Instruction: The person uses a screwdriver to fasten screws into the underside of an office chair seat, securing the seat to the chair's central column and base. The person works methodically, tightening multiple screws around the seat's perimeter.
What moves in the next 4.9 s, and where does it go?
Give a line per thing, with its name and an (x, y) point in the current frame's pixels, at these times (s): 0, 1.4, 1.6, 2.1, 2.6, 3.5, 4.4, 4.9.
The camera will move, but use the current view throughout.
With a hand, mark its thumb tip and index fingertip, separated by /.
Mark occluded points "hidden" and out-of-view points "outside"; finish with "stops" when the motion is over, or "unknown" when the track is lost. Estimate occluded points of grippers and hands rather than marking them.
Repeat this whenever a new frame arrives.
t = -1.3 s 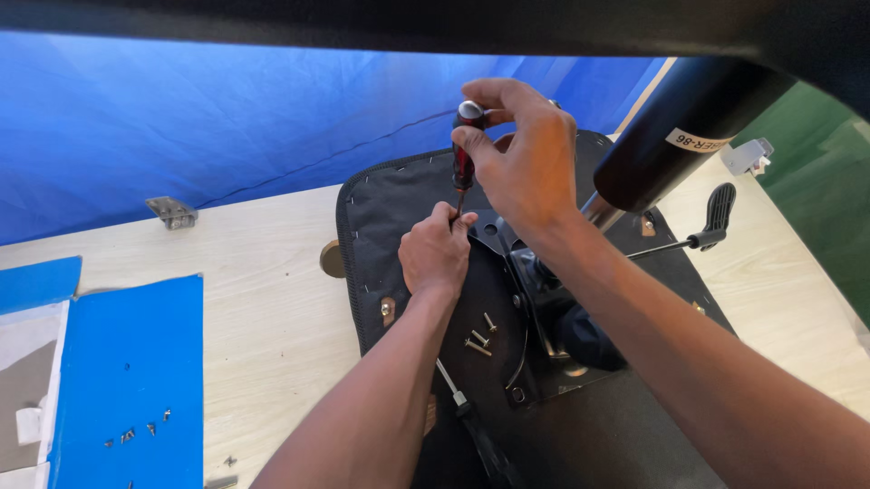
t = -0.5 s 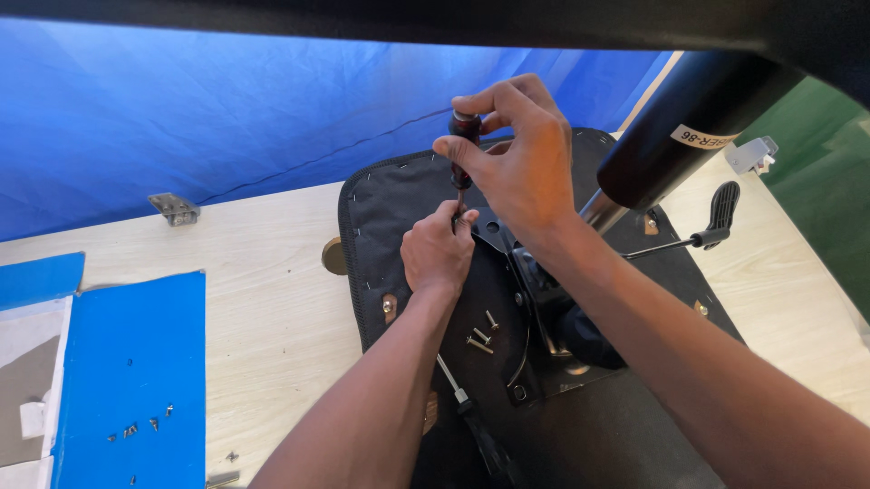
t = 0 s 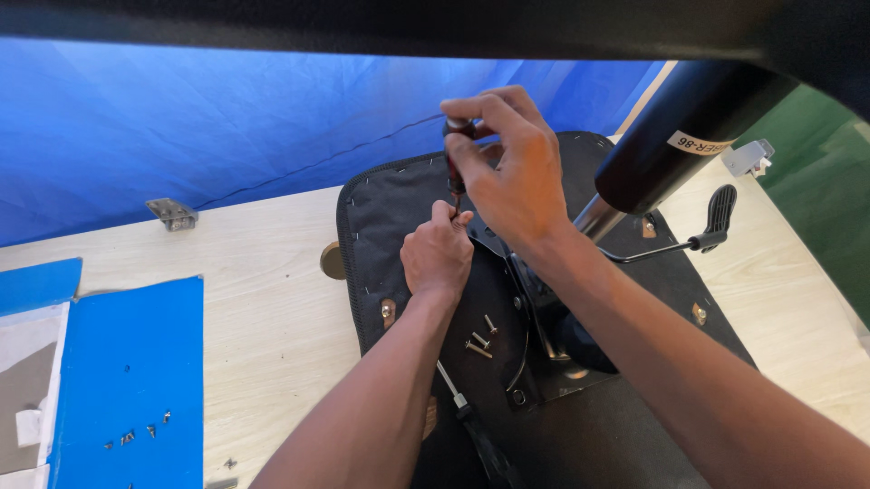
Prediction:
red-handled screwdriver: (457, 166) (466, 169) (468, 168) stops
left hand: (466, 208)/(450, 220) (471, 213)/(458, 220) (473, 213)/(459, 220) (469, 213)/(465, 214) (475, 211)/(455, 224) (456, 226)/(460, 213) (459, 215)/(462, 206) (467, 214)/(462, 212)
right hand: (454, 138)/(446, 109) (447, 142)/(466, 112) (461, 135)/(465, 110) (462, 129)/(476, 107) (463, 134)/(476, 109) (461, 136)/(475, 105) (471, 132)/(477, 101) (462, 133)/(467, 100)

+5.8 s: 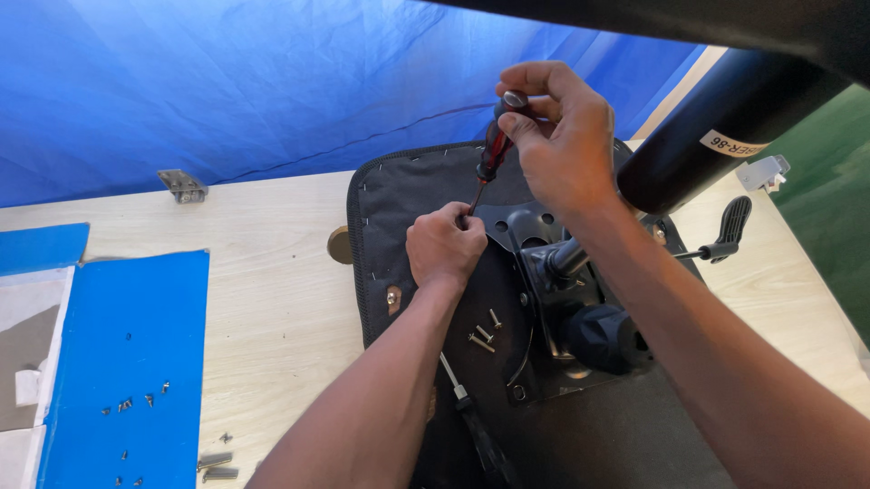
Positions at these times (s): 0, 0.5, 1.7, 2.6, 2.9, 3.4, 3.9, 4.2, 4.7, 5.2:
red-handled screwdriver: (492, 152) (498, 159) (501, 160) (493, 153) (498, 149) (501, 152) (525, 147) (512, 168) (502, 200) (474, 240)
right hand: (506, 116)/(503, 78) (496, 115)/(510, 89) (495, 115)/(509, 101) (501, 115)/(504, 74) (508, 112)/(513, 71) (507, 118)/(514, 82) (534, 102)/(542, 67) (528, 112)/(527, 89) (524, 141)/(520, 121) (486, 206)/(517, 194)

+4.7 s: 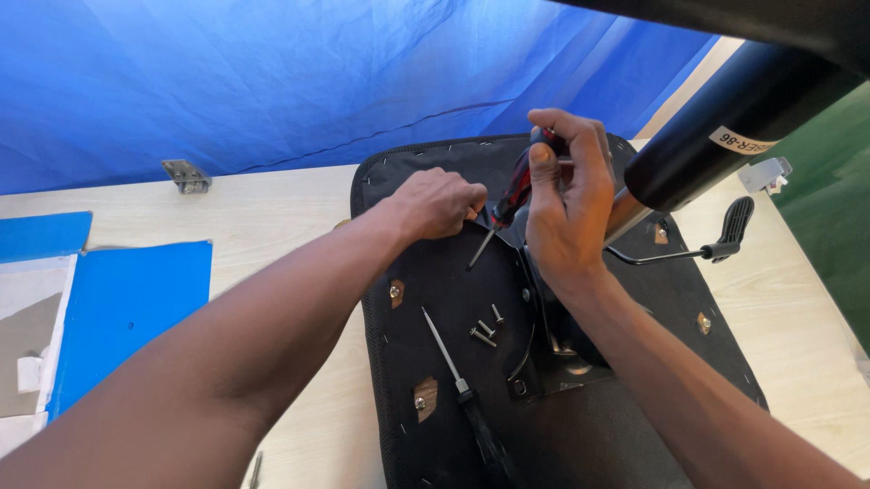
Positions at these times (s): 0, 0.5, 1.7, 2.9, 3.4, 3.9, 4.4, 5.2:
red-handled screwdriver: (510, 201) (480, 241) (453, 320) (448, 314) stops
left hand: (463, 215)/(469, 210) (469, 219)/(483, 202) (460, 215)/(478, 211) (458, 216)/(475, 213) (468, 214)/(470, 206) (486, 209)/(458, 208) (481, 215)/(462, 204) (461, 210)/(472, 210)
right hand: (534, 142)/(531, 121) (494, 207)/(525, 196) (475, 346)/(497, 369) (463, 343)/(478, 348) (463, 341)/(485, 335) stops

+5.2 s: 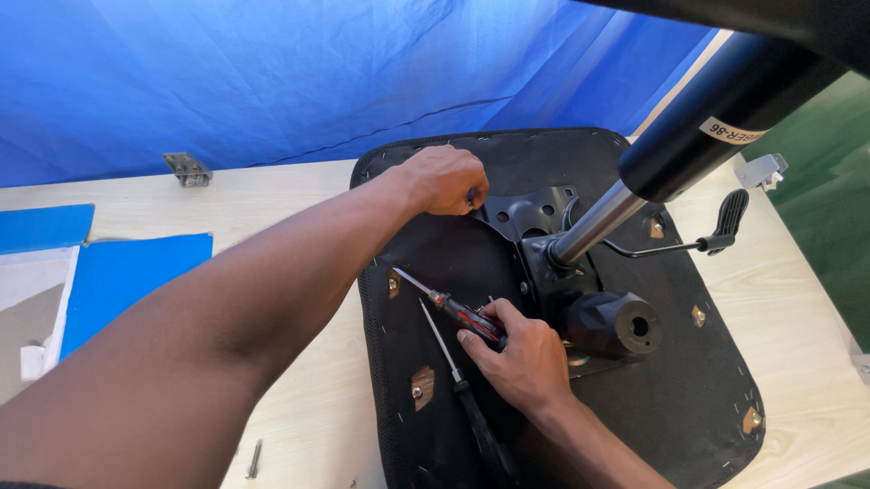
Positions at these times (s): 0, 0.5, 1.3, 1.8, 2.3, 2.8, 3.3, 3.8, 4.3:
red-handled screwdriver: (449, 304) (448, 304) (448, 303) (447, 303) (447, 305) (449, 305) (461, 312) (483, 325) (542, 333)
metal screw: (470, 198) (469, 200) (467, 202) hidden hidden hidden (450, 211) (438, 234) (456, 335)
left hand: (461, 206)/(472, 206) (478, 210)/(467, 192) (456, 204)/(467, 203) (464, 203)/(468, 201) (485, 210)/(469, 205) (477, 189)/(456, 196) (454, 219)/(459, 210) (450, 229)/(449, 219) (454, 324)/(447, 313)
right hand: (463, 334)/(484, 327) (463, 333)/(484, 325) (463, 335)/(484, 327) (462, 332)/(485, 323) (463, 333)/(484, 324) (464, 335)/(486, 327) (477, 347)/(486, 337) (491, 365)/(505, 343) (552, 396)/(567, 355)

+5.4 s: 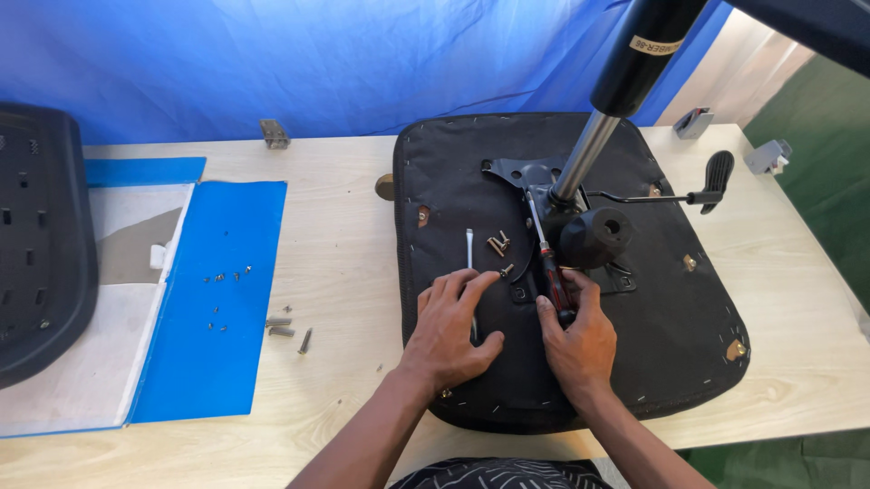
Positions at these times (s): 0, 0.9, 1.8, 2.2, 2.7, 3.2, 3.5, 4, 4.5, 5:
red-handled screwdriver: (549, 264) (491, 218) (463, 226) stops
black-handled screwdriver: (472, 292) (472, 292) (519, 284) (501, 234) (470, 160) (456, 158) (452, 156) (446, 155) (448, 152) (435, 155)
left hand: (496, 339)/(492, 274) (443, 294)/(438, 285) (452, 298)/(443, 257) (424, 233)/(413, 209) (426, 212)/(425, 201) stops
right hand: (543, 299)/(568, 275) (488, 241)/(496, 215) (512, 316)/(536, 279) (499, 242)/(524, 216) (455, 154)/(486, 123) (444, 148)/(464, 114) (438, 147)/(459, 112) (434, 101)/(459, 124) (446, 102)/(461, 113) (424, 110)/(441, 112)

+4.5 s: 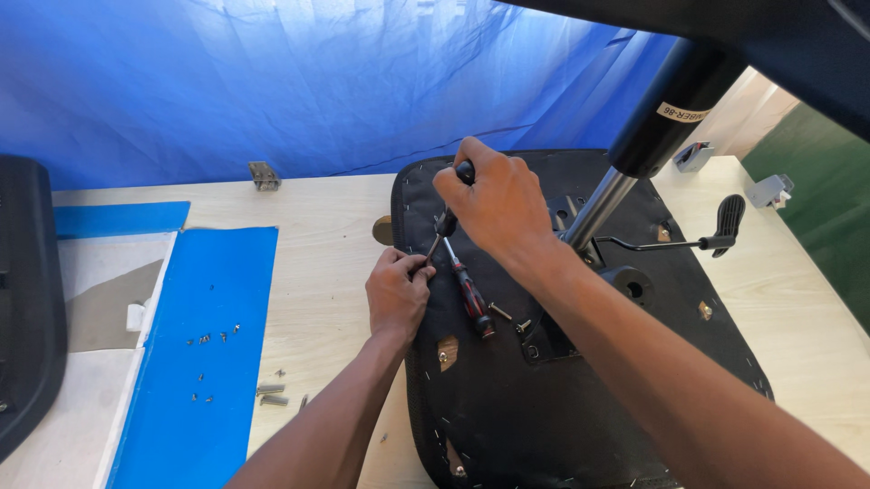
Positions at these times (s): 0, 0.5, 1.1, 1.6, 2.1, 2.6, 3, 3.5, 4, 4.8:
black-handled screwdriver: (450, 215) (438, 219) (436, 218) (432, 220) (454, 215) (455, 223) (455, 225) (457, 219) (456, 222) (456, 230)
right hand: (448, 171)/(463, 179) (427, 182)/(444, 181) (424, 188)/(438, 176) (404, 185)/(429, 187) (452, 194)/(465, 183) (449, 206)/(436, 202) (477, 219)/(445, 206) (452, 183)/(487, 190) (460, 197)/(467, 190) (488, 228)/(445, 208)

